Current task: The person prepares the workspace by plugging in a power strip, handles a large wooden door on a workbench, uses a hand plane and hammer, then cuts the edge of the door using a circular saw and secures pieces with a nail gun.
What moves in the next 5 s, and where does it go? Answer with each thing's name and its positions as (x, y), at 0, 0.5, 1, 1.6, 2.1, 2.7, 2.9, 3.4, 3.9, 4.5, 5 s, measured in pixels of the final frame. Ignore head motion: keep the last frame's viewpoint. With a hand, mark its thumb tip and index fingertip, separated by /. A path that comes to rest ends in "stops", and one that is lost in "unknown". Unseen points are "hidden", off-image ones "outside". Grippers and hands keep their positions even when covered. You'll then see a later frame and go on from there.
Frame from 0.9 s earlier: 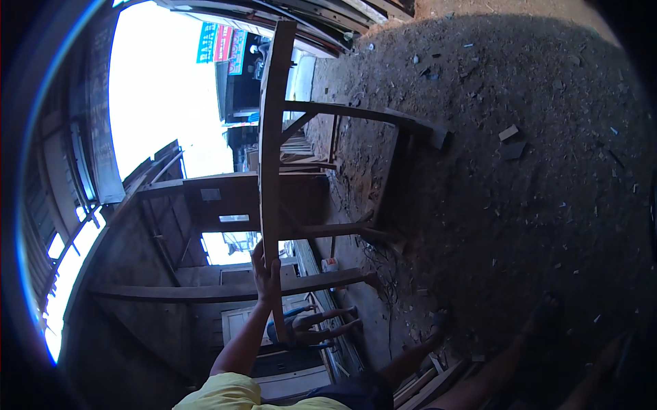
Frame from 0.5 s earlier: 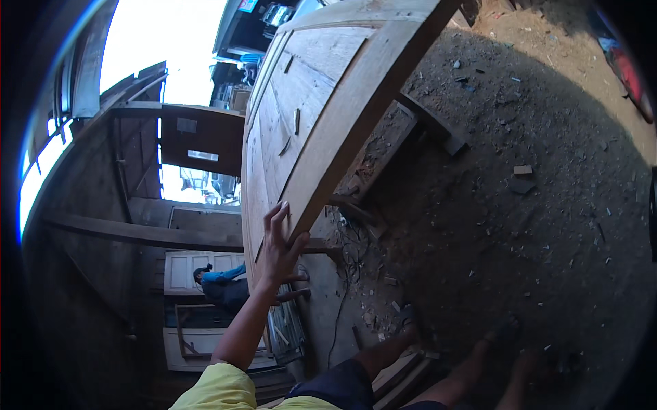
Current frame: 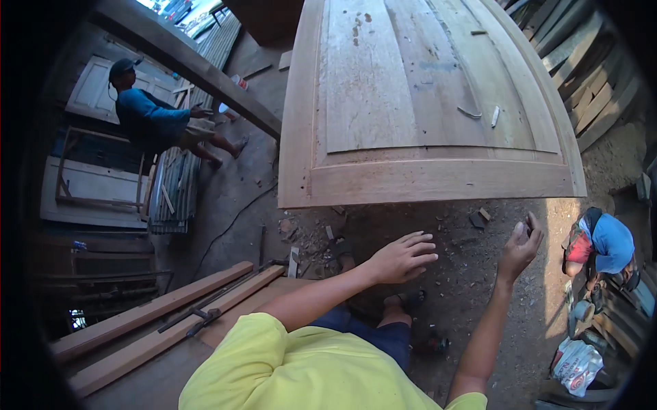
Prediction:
black planer power cord with plug: hidden hidden (351, 174) (351, 174) (351, 174) (351, 174) (351, 174) (351, 174) (349, 174) (341, 154) (336, 193)
thin curved wood sliver: (469, 114) (472, 109) (452, 118) hidden hidden hidden hidden hidden hidden hidden hidden
left hand: (423, 270)/(435, 254) (265, 309)/(263, 304) (262, 290)/(262, 289) (256, 271)/(255, 272) (233, 246)/(235, 248) (215, 182)/(217, 184) (214, 166)/(217, 165) (227, 199)/(230, 197) (280, 170)/(283, 163) (300, 171)/(300, 167) (309, 163)/(313, 165)
right hand: (521, 225)/(531, 215) (489, 113)/(499, 110) (475, 127)/(484, 129) (338, 71)/(345, 62) (294, 177)/(299, 173) (301, 176)/(306, 175) (302, 177)/(306, 176) (330, 154)/(336, 156) (331, 149)/(339, 150) (319, 123)/(324, 126) (324, 149)/(336, 141)

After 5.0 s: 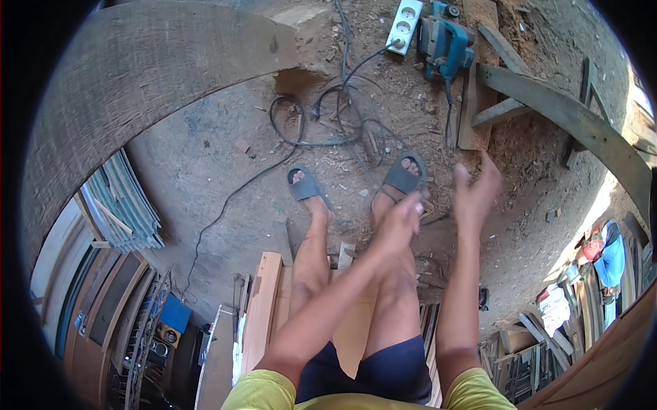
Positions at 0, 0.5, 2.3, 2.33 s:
black planer power cord with plug: (436, 213) (404, 197) (411, 115) (411, 115)
left hand: (419, 210)/(423, 202) (405, 226)/(410, 220) (365, 214)/(360, 199) (364, 213)/(360, 198)
right hand: (450, 168)/(474, 149) (407, 177)/(411, 168) (405, 22)/(408, 21) (405, 22)/(407, 20)

